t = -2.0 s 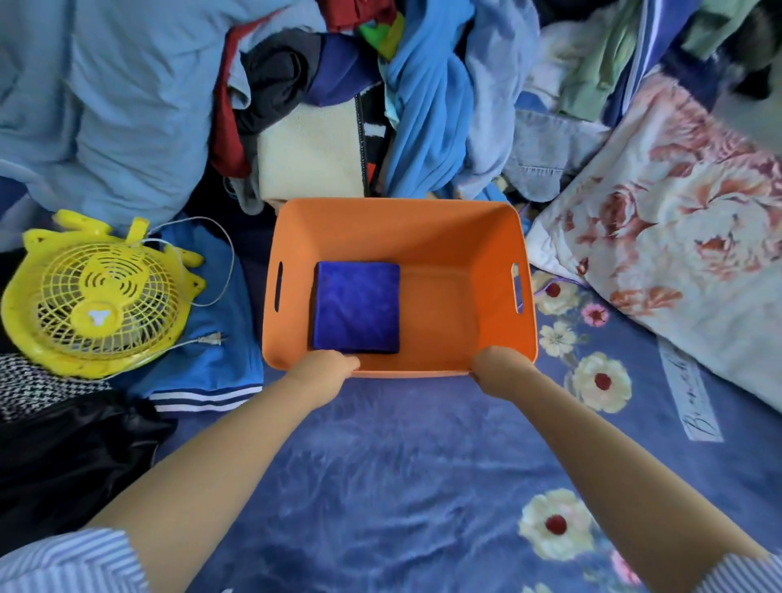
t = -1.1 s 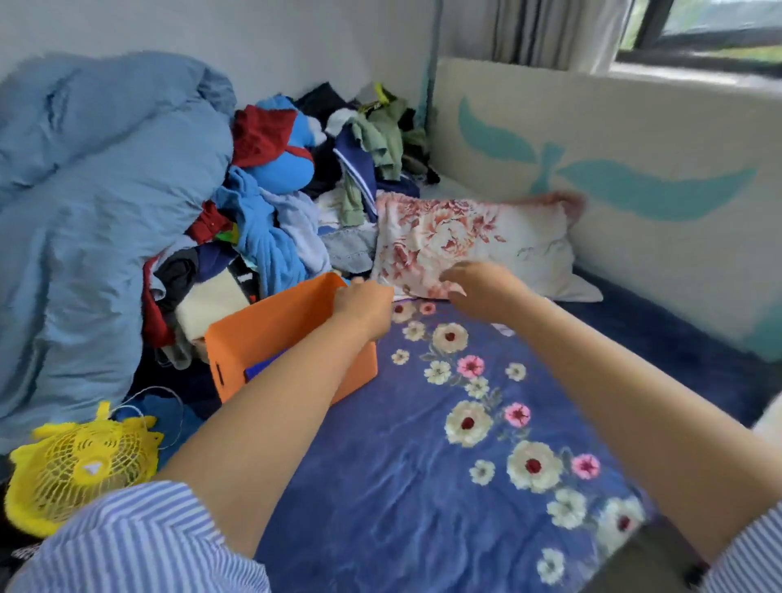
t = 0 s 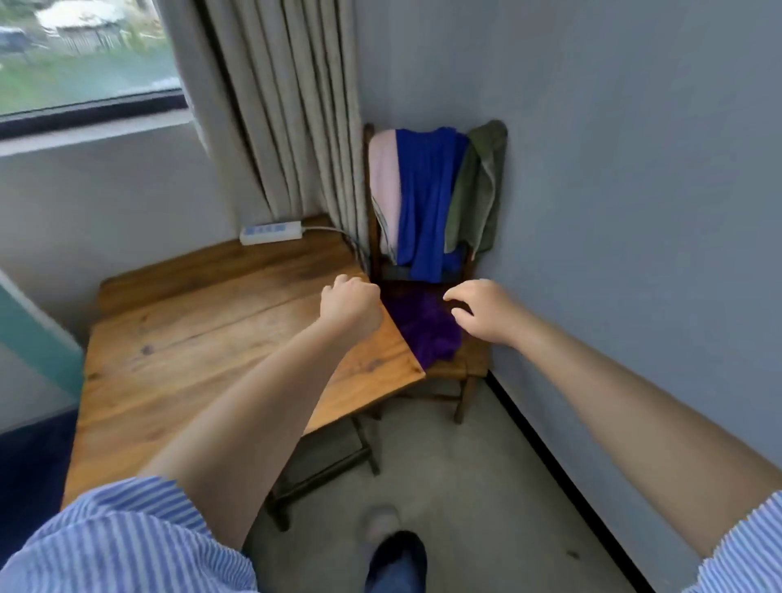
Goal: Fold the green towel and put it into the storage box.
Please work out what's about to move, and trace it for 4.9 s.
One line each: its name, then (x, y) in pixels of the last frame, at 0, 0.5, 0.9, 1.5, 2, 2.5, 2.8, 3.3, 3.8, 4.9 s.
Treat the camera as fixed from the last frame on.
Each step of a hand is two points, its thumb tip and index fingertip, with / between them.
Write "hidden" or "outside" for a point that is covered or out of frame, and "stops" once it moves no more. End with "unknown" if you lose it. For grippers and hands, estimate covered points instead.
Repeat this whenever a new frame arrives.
green striped towel: (478, 187) (478, 187) (478, 187) (480, 181) (467, 155) (432, 182) (430, 181) (461, 121) (327, 120) (257, 362)
left hand: (371, 302)/(369, 302) (397, 180)/(395, 184) (436, 146)/(431, 152) (474, 137)/(470, 136) (446, 97)/(451, 96) (412, 136)/(415, 135) (412, 129)/(410, 136) (415, 44)/(413, 51) (237, 13)/(234, 20) (198, 380)/(201, 384)
right hand: (454, 308)/(442, 294) (472, 185)/(470, 186) (489, 141)/(489, 150) (498, 129)/(499, 139) (493, 98)/(494, 113) (471, 147)/(471, 155) (466, 152)/(466, 164) (475, 30)/(477, 43) outside (296, 367)/(287, 359)

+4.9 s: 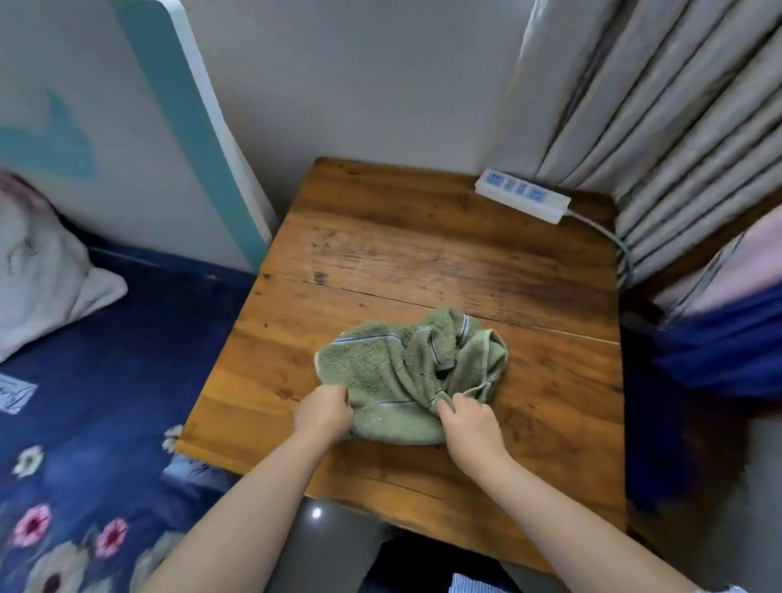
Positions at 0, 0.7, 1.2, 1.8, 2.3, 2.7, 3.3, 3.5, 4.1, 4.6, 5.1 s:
green striped towel: (412, 373) (404, 380) (394, 380) (408, 398) (406, 405) (403, 400) (397, 302) (376, 152) (372, 274) (370, 371) (381, 364)
left hand: (343, 400)/(344, 414) (316, 415)/(320, 420) (287, 383)/(294, 384) (330, 400)/(332, 400) (316, 422)/(316, 432) (296, 397)/(299, 407) (305, 160)/(308, 160) outside (272, 295)/(272, 302) (240, 448)/(237, 450) (314, 324)/(312, 330)
right hand: (456, 464)/(451, 441) (447, 408)/(445, 411) (469, 425)/(483, 428) (482, 471)/(468, 460) (460, 456)/(472, 447) (494, 443)/(485, 447) (522, 188)/(511, 205) outside (478, 323)/(471, 335) (469, 490)/(467, 494) (476, 346)/(475, 352)

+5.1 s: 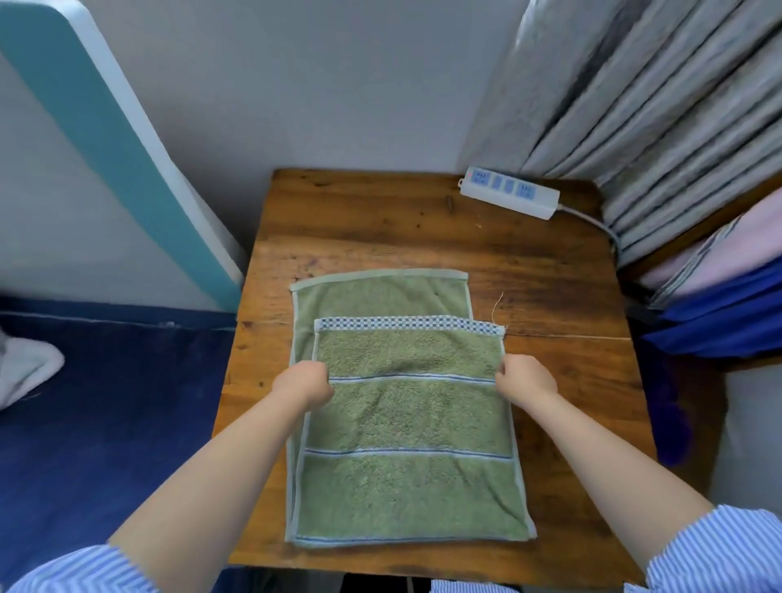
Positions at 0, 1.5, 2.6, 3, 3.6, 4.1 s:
green striped towel: (406, 410) (387, 370) (402, 391) (449, 322) (419, 392) (430, 252)
left hand: (323, 381)/(319, 384) (306, 293)/(299, 292) (280, 254)/(259, 252) (226, 253)/(214, 256) (244, 216)/(243, 213) (245, 259)/(252, 248)
right hand: (504, 373)/(501, 377) (459, 284)/(451, 282) (564, 276)/(553, 271) (728, 295)/(680, 259) (640, 249)/(614, 234) (609, 276)/(593, 270)

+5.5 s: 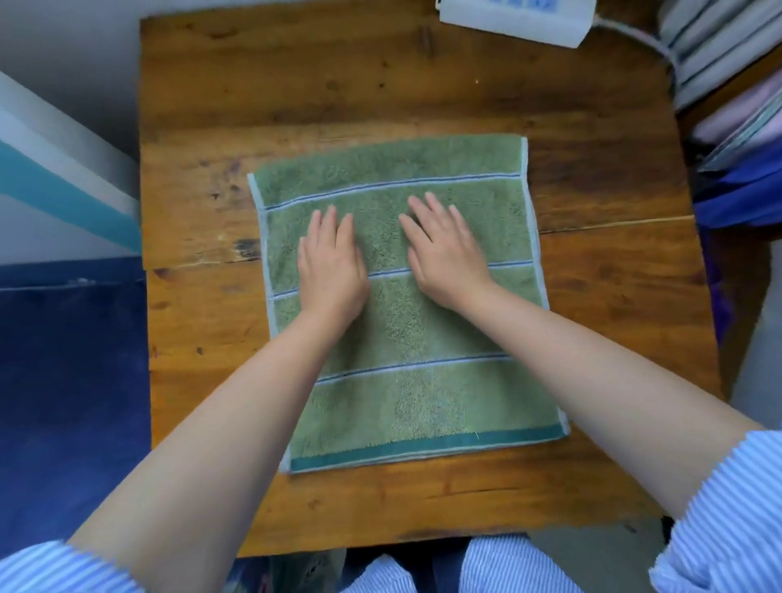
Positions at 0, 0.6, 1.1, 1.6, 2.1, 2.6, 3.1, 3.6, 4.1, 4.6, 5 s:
green striped towel: (406, 306) (407, 293) (409, 299) (415, 351) (415, 394) (413, 378) (414, 376) (413, 379) (413, 375) (414, 374) (441, 372)
left hand: (350, 243)/(340, 208) (310, 191)/(299, 166) (265, 175)/(264, 160) (242, 325)/(256, 315) (234, 479)/(254, 476) (256, 481)/(287, 470) (364, 444)/(349, 415) (361, 381)/(348, 360) (323, 332)/(281, 296) (400, 299)/(383, 261) (533, 305)/(544, 263)
right hand: (410, 245)/(404, 213) (487, 161)/(488, 133) (520, 138)/(507, 133) (590, 302)/(574, 291) (602, 423)/(585, 416) (583, 436)/(563, 431) (437, 437)/(443, 403) (418, 393)/(418, 329) (499, 317)/(513, 271) (524, 408)/(557, 372) (528, 410)/(561, 381)

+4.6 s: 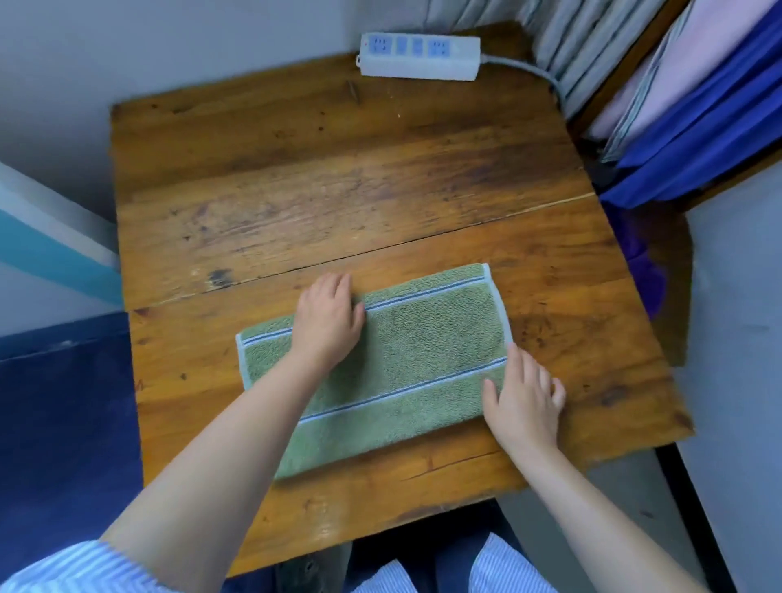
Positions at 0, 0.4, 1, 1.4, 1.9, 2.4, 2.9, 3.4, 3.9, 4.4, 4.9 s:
green striped towel: (385, 364) (399, 363) (499, 269) (504, 287) (494, 292) (497, 295) (497, 300) (493, 304) (427, 342) outside hidden
left hand: (361, 297)/(343, 269) (478, 286)/(482, 250) (486, 133)/(496, 129) (452, 312)/(451, 320) (431, 368)/(446, 350) (474, 258)/(471, 222) (494, 265)/(467, 232) (448, 324)/(420, 323) (354, 397)/(340, 377) outside unknown
right hand: (487, 378)/(511, 342) (492, 381)/(519, 352) (621, 174)/(609, 162) (597, 326)/(581, 310) (584, 377)/(558, 353) (532, 270)/(523, 231) (538, 264)/(548, 232) (485, 248)/(472, 220) (417, 309)/(380, 284) outside unknown

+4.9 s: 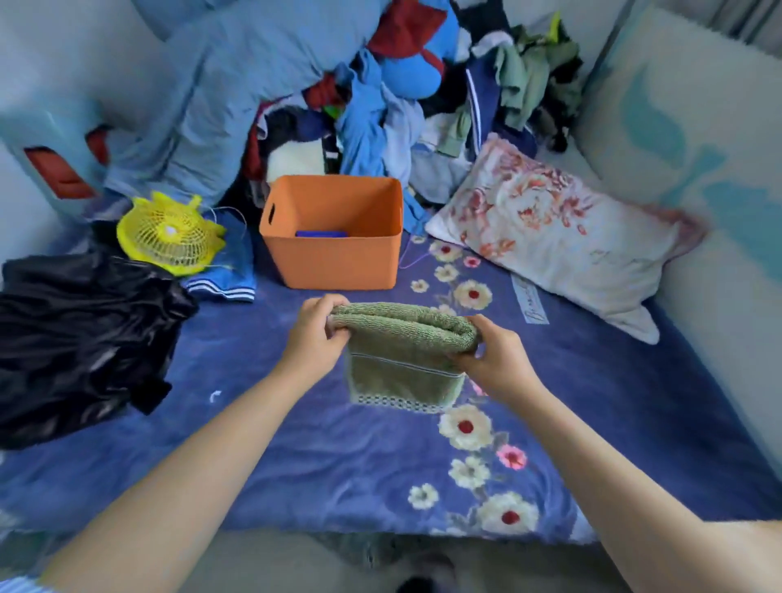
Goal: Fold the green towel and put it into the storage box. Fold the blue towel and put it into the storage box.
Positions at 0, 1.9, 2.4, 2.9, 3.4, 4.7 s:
green striped towel: (406, 352) (369, 259) (369, 266) (367, 246) (361, 191) hidden
left hand: (340, 330)/(349, 309) (347, 231)/(343, 235) (362, 247)/(358, 240) (355, 220)/(353, 219) (348, 152)/(351, 154) unknown
right hand: (452, 353)/(458, 333) (385, 226)/(389, 229) (374, 246)/(380, 236) (371, 222)/(374, 214) (389, 144)/(385, 134) unknown

